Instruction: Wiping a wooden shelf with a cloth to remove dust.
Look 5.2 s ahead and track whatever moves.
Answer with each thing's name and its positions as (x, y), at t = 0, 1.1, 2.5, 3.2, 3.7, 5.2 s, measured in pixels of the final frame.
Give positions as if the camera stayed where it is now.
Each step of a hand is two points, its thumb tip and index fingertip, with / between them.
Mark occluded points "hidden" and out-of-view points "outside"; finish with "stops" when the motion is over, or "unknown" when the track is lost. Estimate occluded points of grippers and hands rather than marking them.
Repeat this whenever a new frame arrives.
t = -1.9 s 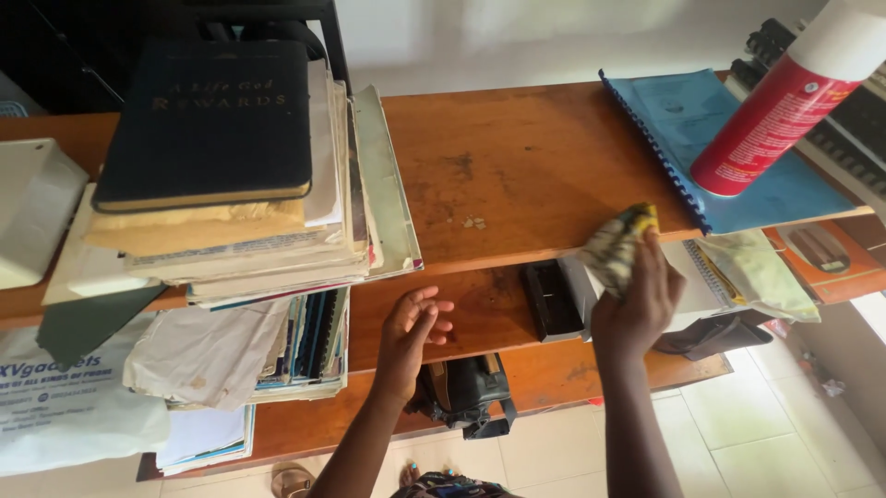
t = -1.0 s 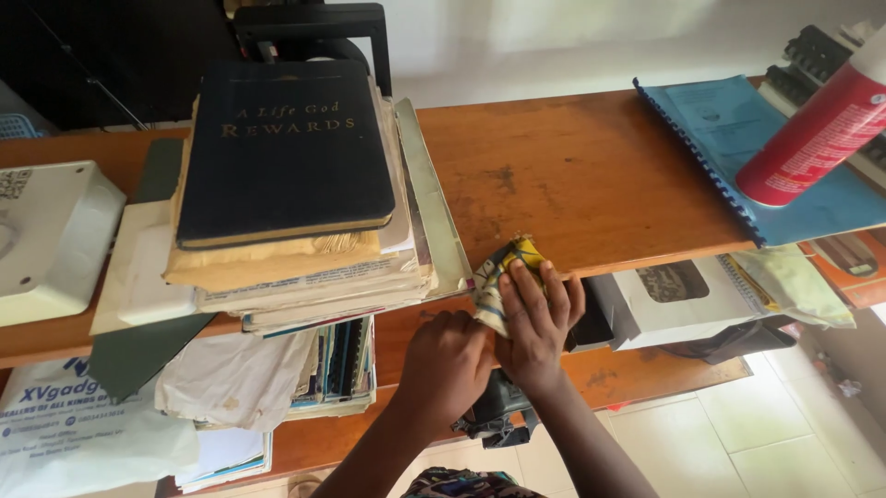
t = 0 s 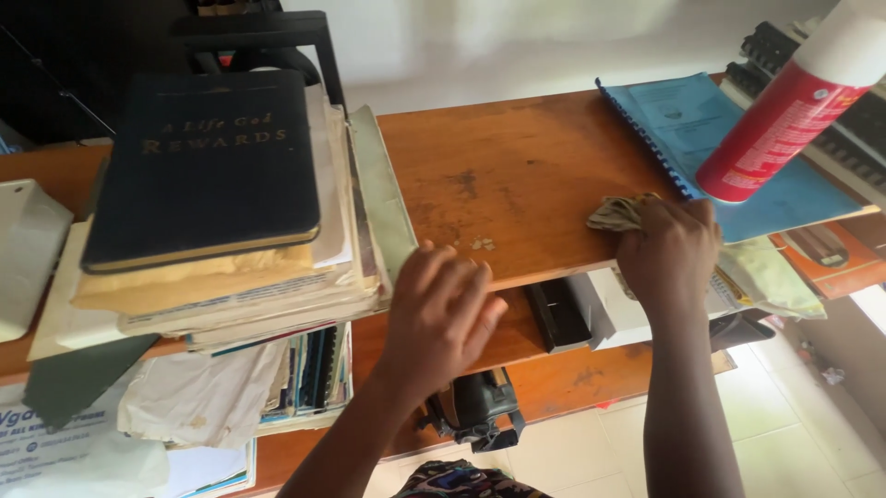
yellow and white patterned cloth: (623, 217) (485, 228) (469, 213) (561, 232) (590, 165) (549, 211)
left hand: (504, 301)/(486, 275) (434, 250)/(430, 209) (436, 226)/(420, 195) (464, 239)/(436, 206) (496, 222)/(469, 196) (518, 222)/(465, 173)
right hand: (643, 230)/(639, 208) (505, 253)/(460, 234) (467, 242)/(424, 228) (561, 271)/(533, 237) (575, 188)/(582, 160) (550, 250)/(522, 209)

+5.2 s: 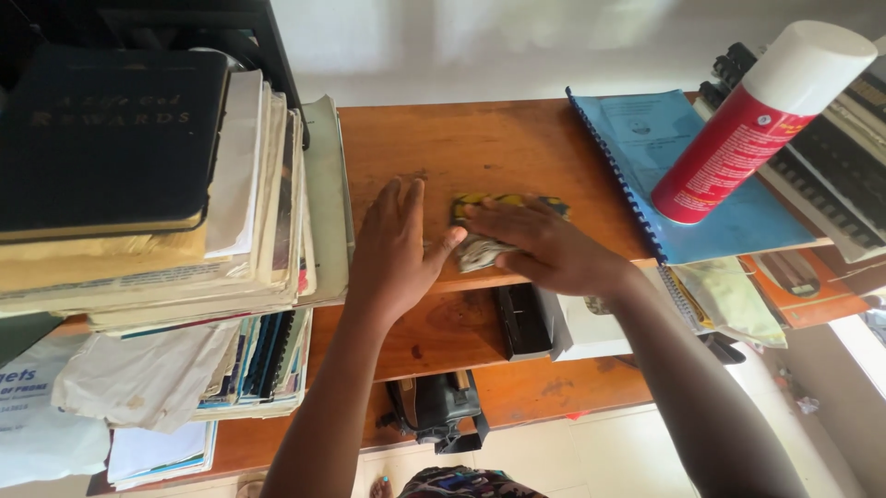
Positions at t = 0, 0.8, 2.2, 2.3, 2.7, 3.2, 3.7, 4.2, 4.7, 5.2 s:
yellow and white patterned cloth: (496, 224) (426, 123) (471, 247) (485, 251) (544, 210) (565, 230) (556, 253) (489, 285) (576, 270) (499, 293)
left hand: (463, 233)/(413, 179) (463, 238)/(416, 186) (457, 207)/(437, 196) (455, 208)/(435, 196) (460, 227)/(435, 205) (458, 230)/(432, 207) stops
right hand: (493, 265)/(469, 220) (408, 152)/(402, 111) (464, 319)/(430, 246) (473, 322)/(445, 245) (536, 247)/(530, 196) (559, 262)/(554, 219) (536, 282)/(533, 257) (482, 306)/(475, 285) (569, 292)/(591, 261) (505, 309)/(497, 284)

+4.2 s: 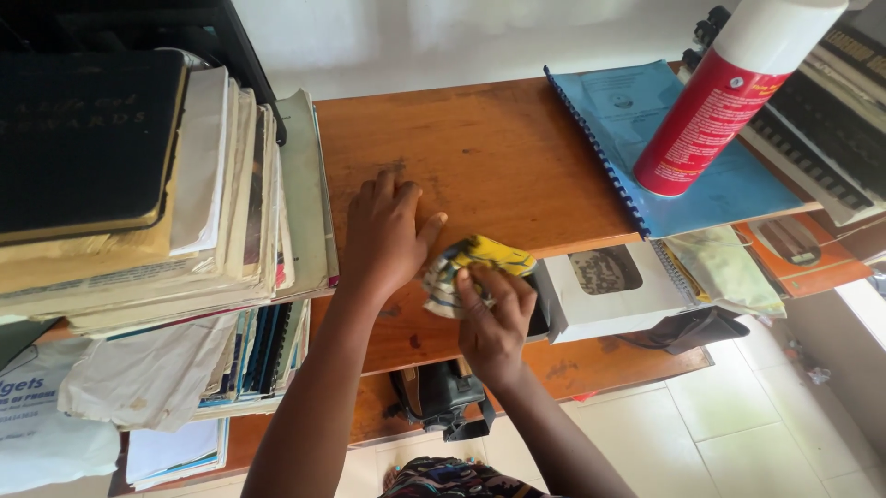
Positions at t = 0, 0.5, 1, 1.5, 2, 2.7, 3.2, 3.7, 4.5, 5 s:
yellow and white patterned cloth: (473, 270) (562, 250) (485, 277) (484, 289) (544, 223) (465, 225) (507, 156) (447, 176) (502, 156) (453, 182)
left hand: (442, 217)/(416, 198) (444, 220)/(415, 195) (443, 219)/(416, 199) (443, 219)/(416, 197) (443, 220)/(415, 199) (430, 187)/(408, 175) (426, 186)/(403, 170) (419, 179)/(385, 154) stops
right hand: (467, 291)/(459, 270) (557, 273)/(575, 239) (492, 293)/(482, 268) (475, 301)/(469, 288) (545, 244)/(527, 196) (456, 264)/(425, 234) (487, 179)/(479, 139) (428, 213)/(401, 173) (482, 192)/(473, 143) (427, 229)/(407, 194)

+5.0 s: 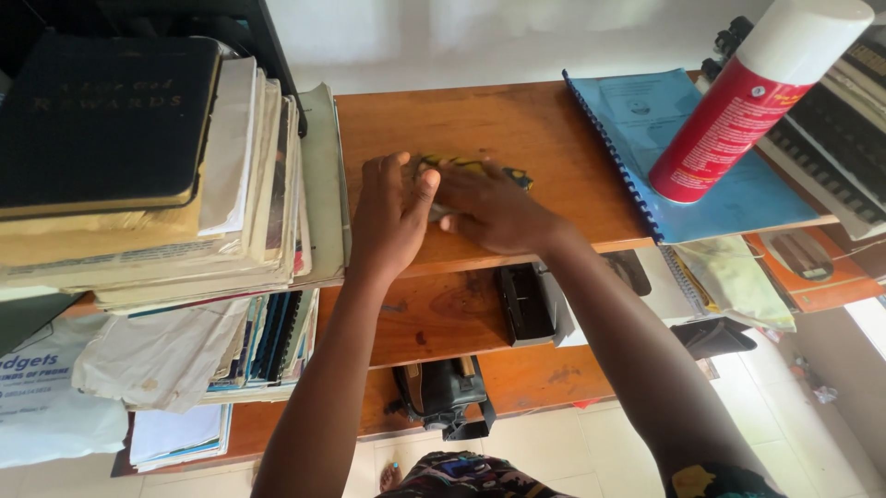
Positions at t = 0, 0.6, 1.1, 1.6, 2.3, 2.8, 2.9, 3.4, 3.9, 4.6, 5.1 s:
yellow and white patterned cloth: (468, 180) (533, 192) (478, 152) (476, 226) (477, 153) (453, 203) (461, 223) (556, 214) (558, 251) (641, 273) (618, 272)
left hand: (434, 175)/(404, 154) (436, 176)/(406, 155) (438, 178)/(406, 159) (435, 179)/(405, 157) (437, 183)/(405, 161) (434, 179)/(405, 161) (435, 182)/(403, 160) (442, 186)/(407, 167) (491, 203)/(456, 184) (474, 195)/(445, 184) (483, 210)/(452, 197)
right hand: (441, 225)/(423, 190) (523, 230)/(503, 183) (455, 191)/(443, 138) (473, 265)/(440, 220) (463, 187)/(445, 142) (435, 253)/(412, 223) (448, 267)/(418, 227) (541, 262)/(538, 203) (552, 278)/(541, 261) (650, 291)/(650, 269) (611, 299)/(624, 263)

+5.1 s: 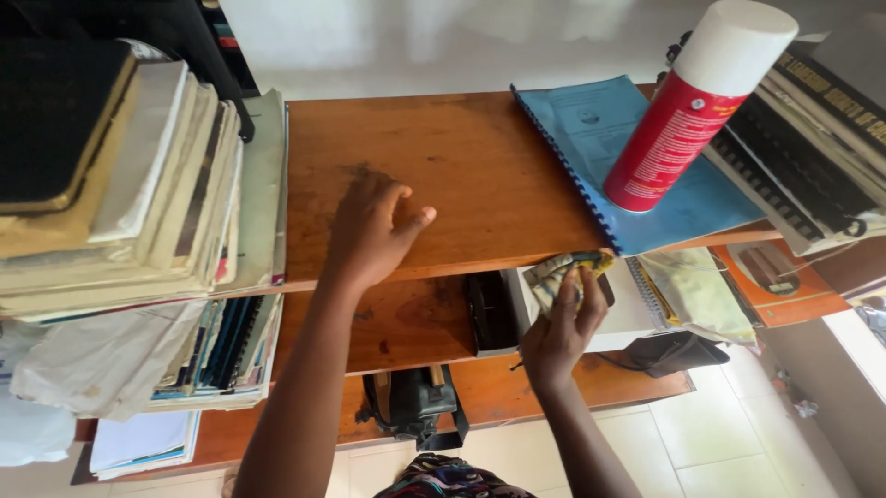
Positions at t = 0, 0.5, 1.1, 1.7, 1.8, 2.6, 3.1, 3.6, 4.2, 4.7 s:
yellow and white patterned cloth: (565, 277) (468, 268) (413, 348) (654, 322) (671, 299) (669, 224) (667, 236) (646, 220) (583, 145) (576, 140)
red spray can with white cap: (687, 113) (687, 113) (687, 113) (687, 113) (687, 113) (694, 109) (687, 108) (598, 71) (529, 43) (521, 42)
left hand: (431, 213)/(403, 200) (432, 208)/(404, 203) (426, 201)/(408, 194) (533, 239)/(511, 207) (556, 238)/(535, 202) (626, 248)/(593, 187) (625, 224)/(619, 145) (585, 172)/(549, 101) (536, 117)/(508, 74) (521, 107)/(499, 65)
right hand: (560, 304)/(570, 268) (441, 297)/(458, 266) (441, 363)/(414, 340) (647, 275)/(654, 239) (670, 261)/(678, 212) (643, 170)/(669, 120) (636, 185)/(640, 144) (612, 163)/(616, 118) (546, 123)/(539, 82) (530, 112)/(528, 72)

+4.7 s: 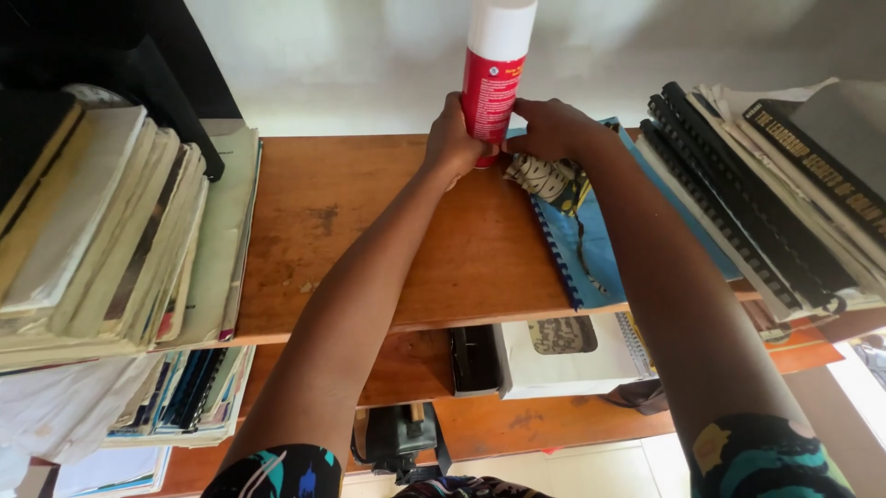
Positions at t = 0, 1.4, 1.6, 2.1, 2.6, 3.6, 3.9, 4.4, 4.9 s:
yellow and white patterned cloth: (550, 180) (480, 201) (453, 219) (405, 203) (407, 201) (433, 231) (420, 231) (377, 217) (391, 222)
left hand: (494, 145)/(474, 102) (451, 258)/(461, 196) (429, 234)/(436, 214) (363, 204)/(374, 190) (351, 202)/(365, 183) (397, 219)/(407, 204) (383, 218)/(394, 211) (328, 211)/(348, 188) (336, 220)/(353, 200)
right hand: (503, 151)/(503, 110) (496, 131)/(481, 142) (469, 151)/(454, 165) (457, 239)/(465, 190) (509, 189)/(500, 175) (447, 210)/(440, 203) (434, 207)/(426, 200) (393, 230)/(395, 167) (407, 215)/(406, 203)

